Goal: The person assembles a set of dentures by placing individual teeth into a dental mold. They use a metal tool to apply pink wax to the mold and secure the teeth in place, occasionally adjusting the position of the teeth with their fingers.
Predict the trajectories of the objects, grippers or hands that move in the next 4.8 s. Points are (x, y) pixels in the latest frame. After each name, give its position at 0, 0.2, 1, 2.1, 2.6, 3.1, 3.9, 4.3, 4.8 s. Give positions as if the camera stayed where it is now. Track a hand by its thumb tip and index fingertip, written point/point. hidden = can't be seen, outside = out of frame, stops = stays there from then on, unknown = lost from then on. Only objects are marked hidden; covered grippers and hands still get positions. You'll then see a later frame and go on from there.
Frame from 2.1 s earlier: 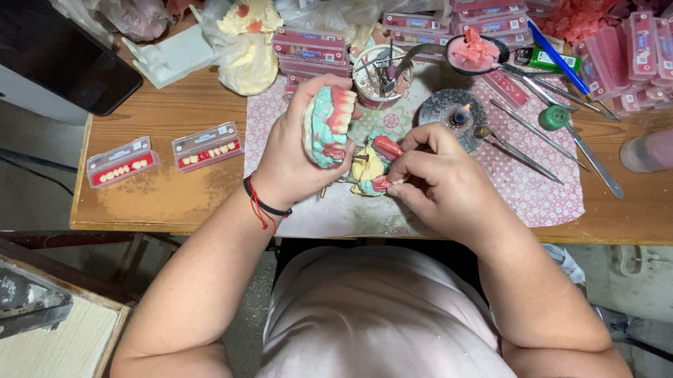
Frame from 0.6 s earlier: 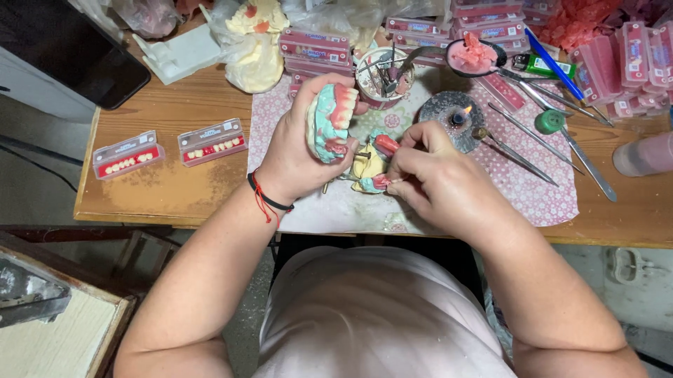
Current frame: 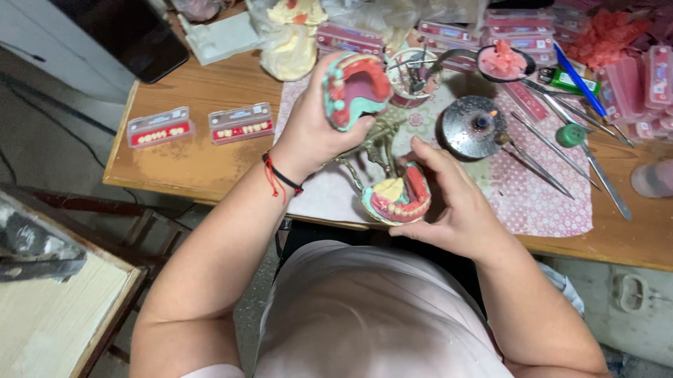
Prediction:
hinged articulator with denture molds: (379, 142) (373, 154) (368, 151) (369, 150) (368, 150) (369, 149) (367, 147) (367, 152) (381, 153)
left hand: (374, 123)/(353, 60) (371, 136)/(350, 78) (366, 202)/(374, 190) (369, 202)/(374, 195) (365, 203)/(371, 193) (366, 202)/(371, 194) (354, 206)/(367, 172) (356, 146)/(326, 89) (378, 139)/(350, 83)
right hand: (395, 234)/(415, 144) (381, 232)/(399, 144) (375, 229)/(393, 145) (376, 231)/(392, 145) (375, 230)/(391, 146) (373, 229)/(390, 145) (371, 231)/(391, 142) (381, 231)/(396, 148) (393, 219)/(414, 154)

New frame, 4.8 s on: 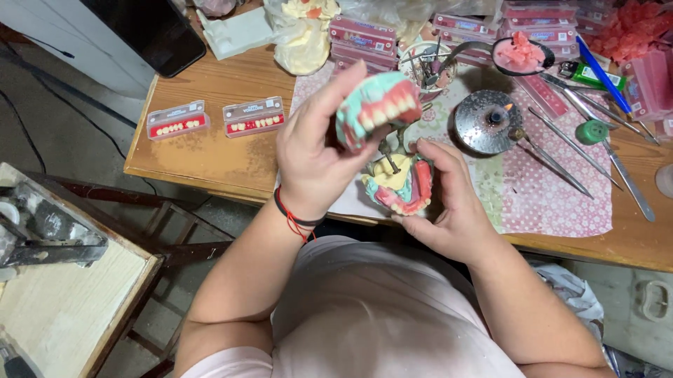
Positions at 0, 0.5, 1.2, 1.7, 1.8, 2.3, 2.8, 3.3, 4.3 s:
hinged articulator with denture molds: (387, 145) (387, 146) (400, 143) (435, 176) (437, 176) (426, 174) (423, 177) (424, 180) (423, 183)
metal wax spatula: (557, 167) (557, 167) (535, 152) (552, 169) (531, 169) (553, 149) (560, 152) (562, 154) (521, 189)
left hand: (384, 131)/(355, 72) (387, 146)/(354, 87) (383, 129)/(400, 56) (442, 154)/(479, 96) (443, 155)/(481, 100) (448, 164)/(461, 102) (441, 149)/(472, 108) (431, 151)/(466, 124) (435, 153)/(468, 119)
right hand: (399, 212)/(421, 146) (415, 190)/(429, 144) (508, 173)/(534, 154) (556, 171)/(567, 149) (534, 173)/(559, 149) (558, 139)/(537, 129) (570, 140)/(540, 126) (568, 140)/(542, 137) (479, 153)/(504, 170)

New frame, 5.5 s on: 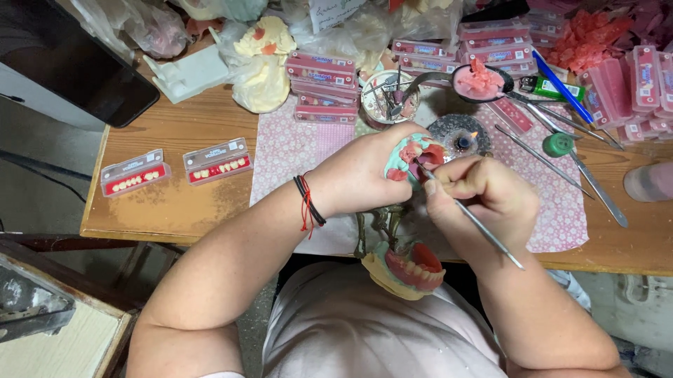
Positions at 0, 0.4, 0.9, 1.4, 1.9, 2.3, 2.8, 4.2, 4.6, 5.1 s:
metal wax spatula: (470, 215) (466, 220) (465, 209) (467, 213) (455, 217) (467, 218) (435, 179) (567, 61) (542, 73) (565, 135)
left hand: (404, 187)/(430, 149) (403, 187)/(431, 150) (403, 188)/(432, 148) (402, 187)/(430, 150) (408, 186)/(436, 138) (407, 190)/(429, 145) (408, 190)/(398, 175) (422, 201)/(427, 158) (425, 204)/(427, 159) (395, 202)/(430, 161)
right hand: (430, 181)/(456, 206) (429, 184)/(449, 210) (433, 182)/(453, 202) (430, 182)/(454, 206) (419, 180)/(439, 201) (430, 190)/(445, 203) (407, 160)/(411, 161) (496, 75)/(546, 55) (481, 82)/(526, 66) (496, 134)/(523, 124)

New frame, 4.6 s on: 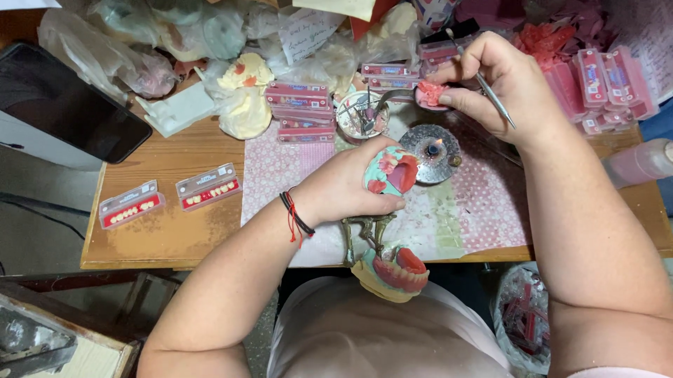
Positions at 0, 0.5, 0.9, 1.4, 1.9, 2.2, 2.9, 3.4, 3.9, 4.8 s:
hinged articulator with denture molds: (383, 225) (368, 229) (351, 244) (351, 242) (351, 242) (351, 238) (359, 205) (357, 206) (384, 217) (397, 219)
metal wax spatula: (482, 81) (500, 131) (409, 182) (407, 184) (406, 182) (524, 146) (479, 167) (490, 176) stops
left hand: (401, 207)/(400, 165) (374, 207)/(402, 167) (373, 215)/(384, 204) (372, 213)/(378, 204) (376, 215)/(380, 205) (364, 214)/(396, 183) (372, 190)/(381, 132) (356, 203)/(375, 132) (364, 197)/(396, 165) (389, 182)/(418, 176)
right hand: (437, 92)/(473, 76) (450, 137)/(472, 126) (387, 202)/(383, 180) (385, 190)/(380, 181) (385, 192)/(381, 178) (497, 185)/(507, 119) (493, 174)/(481, 163) (414, 276)/(431, 190) (406, 266)/(420, 173) (412, 262)/(429, 181)

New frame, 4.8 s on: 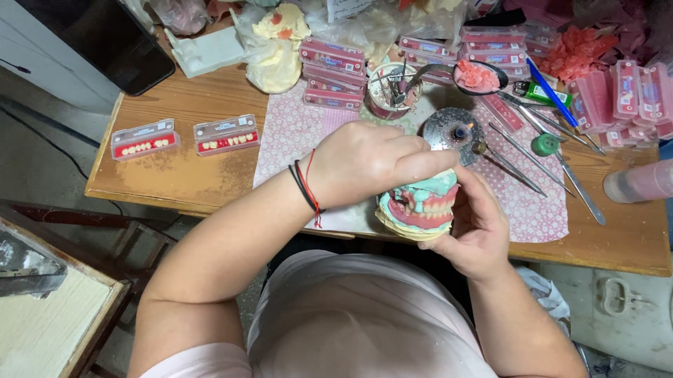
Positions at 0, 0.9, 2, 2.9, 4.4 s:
hinged articulator with denture molds: (417, 200) (418, 200) (407, 198) (387, 165) (376, 166)
left hand: (417, 161)/(450, 157) (419, 159)/(451, 157) (408, 171)/(433, 155) (387, 154)/(368, 93) (106, 159)/(114, 140)
right hand: (424, 244)/(454, 168) (422, 246)/(457, 169) (411, 238)/(447, 161) (406, 232)/(436, 153) (162, 241)/(151, 164)

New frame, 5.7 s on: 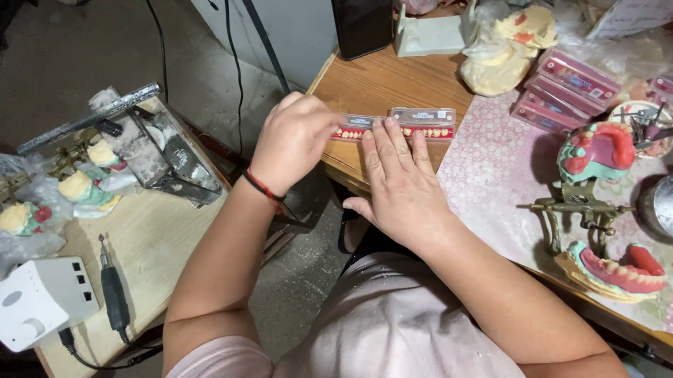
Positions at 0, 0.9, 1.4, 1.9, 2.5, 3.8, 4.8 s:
hinged articulator with denture molds: (594, 210) (594, 210) (594, 210) (594, 210) (594, 210) (603, 219) (601, 246)
left hand: (337, 127)/(341, 124) (340, 134)/(340, 122) (388, 215)/(392, 215) (440, 227)/(448, 224) (484, 143)/(465, 152) (605, 205)/(621, 140) (621, 223)/(653, 177)
right hand: (346, 209)/(367, 135) (343, 203)/(371, 131) (385, 220)/(379, 215) (440, 229)/(427, 220) outside outside outside

